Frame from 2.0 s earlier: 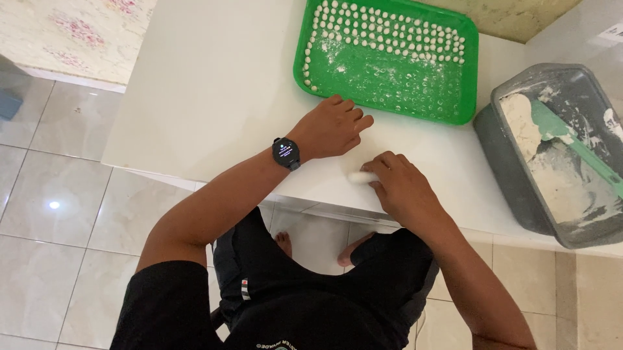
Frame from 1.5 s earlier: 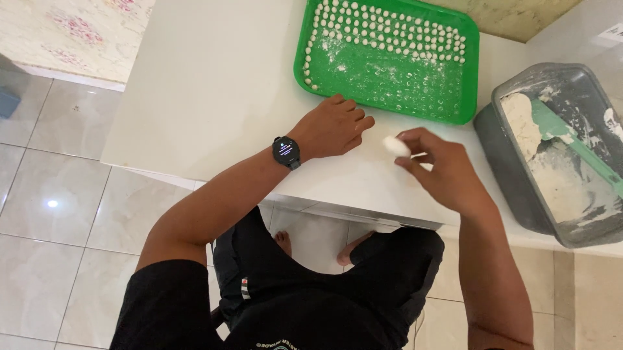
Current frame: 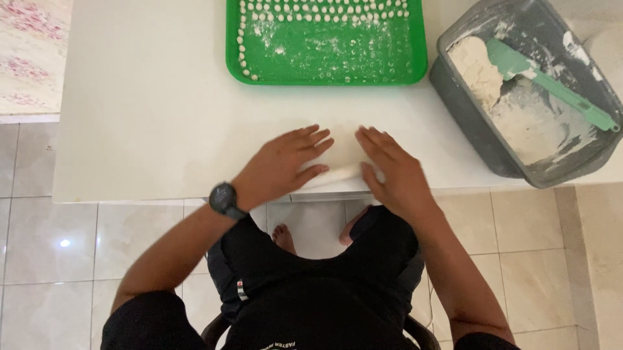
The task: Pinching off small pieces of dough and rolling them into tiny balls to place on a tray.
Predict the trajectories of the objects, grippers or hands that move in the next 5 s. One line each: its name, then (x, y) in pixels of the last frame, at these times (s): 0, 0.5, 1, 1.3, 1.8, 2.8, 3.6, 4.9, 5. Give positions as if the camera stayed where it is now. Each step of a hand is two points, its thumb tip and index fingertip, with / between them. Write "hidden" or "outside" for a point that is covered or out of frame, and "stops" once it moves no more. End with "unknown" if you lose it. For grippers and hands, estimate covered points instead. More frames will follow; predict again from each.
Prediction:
white dough log: (336, 175) (315, 158) (332, 144) (370, 149) (368, 139) (315, 130) (319, 126) (316, 116) (299, 113)
left hand: (328, 166)/(336, 141) (302, 141)/(300, 112) (308, 152)/(313, 134) (347, 157)/(353, 142) (347, 145)/(351, 132) (315, 136)/(314, 121) (339, 133)/(337, 129) (338, 118)/(332, 103) (325, 110)/(322, 99)
right hand: (363, 163)/(355, 133) (320, 157)/(323, 119) (359, 148)/(355, 136) (399, 154)/(401, 142) (400, 149)/(398, 139) (357, 140)/(354, 129) (354, 131)/(355, 123) (373, 120)/(370, 116) (372, 123)/(370, 117)

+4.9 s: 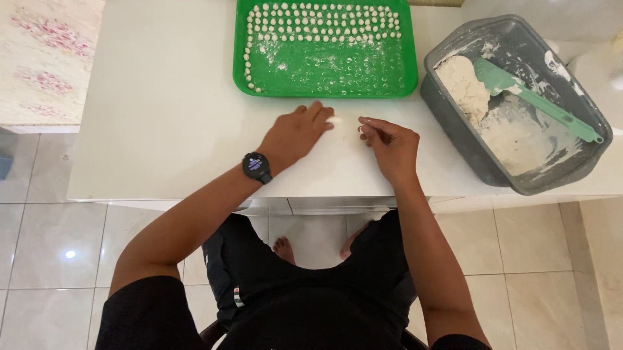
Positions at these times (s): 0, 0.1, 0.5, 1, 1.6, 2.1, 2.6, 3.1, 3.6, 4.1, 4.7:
white dough log: (311, 122) (295, 119) (275, 131) (270, 134) stops
small white dough piece: (361, 131) (360, 131) (355, 131) (348, 132) hidden hidden hidden hidden hidden (350, 157) (350, 157)
left hand: (332, 125)/(326, 112) (320, 118)/(317, 108) (302, 138)/(300, 127) (286, 141)/(297, 124) (294, 132)/(335, 116) (276, 135)/(322, 112) (281, 135)/(333, 114) (278, 133)/(329, 112) (254, 131)/(281, 115) (209, 134)/(222, 119) (214, 135)/(223, 124)
right hand: (364, 127)/(361, 123) (362, 130)/(361, 124) (345, 143)/(342, 138) (354, 131)/(349, 128) (328, 179)/(323, 153) (317, 213)/(309, 190) (323, 197)/(316, 183) (317, 199)/(315, 185) (347, 158)/(343, 153) (352, 133)/(344, 124) (317, 151)/(319, 116)

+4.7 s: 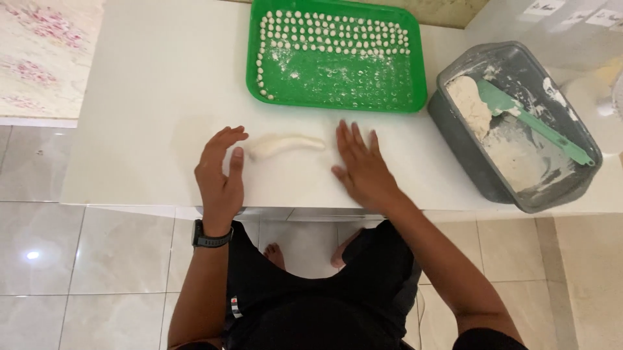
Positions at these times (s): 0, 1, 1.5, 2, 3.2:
left hand: (237, 146)/(246, 135) (212, 150)/(247, 131) (222, 154)/(251, 135) (258, 158)/(264, 145) (306, 156)/(349, 143)
right hand: (333, 165)/(335, 129) (352, 159)/(350, 131) (428, 133)/(373, 120) (367, 174)/(364, 161) (340, 210)/(328, 196)

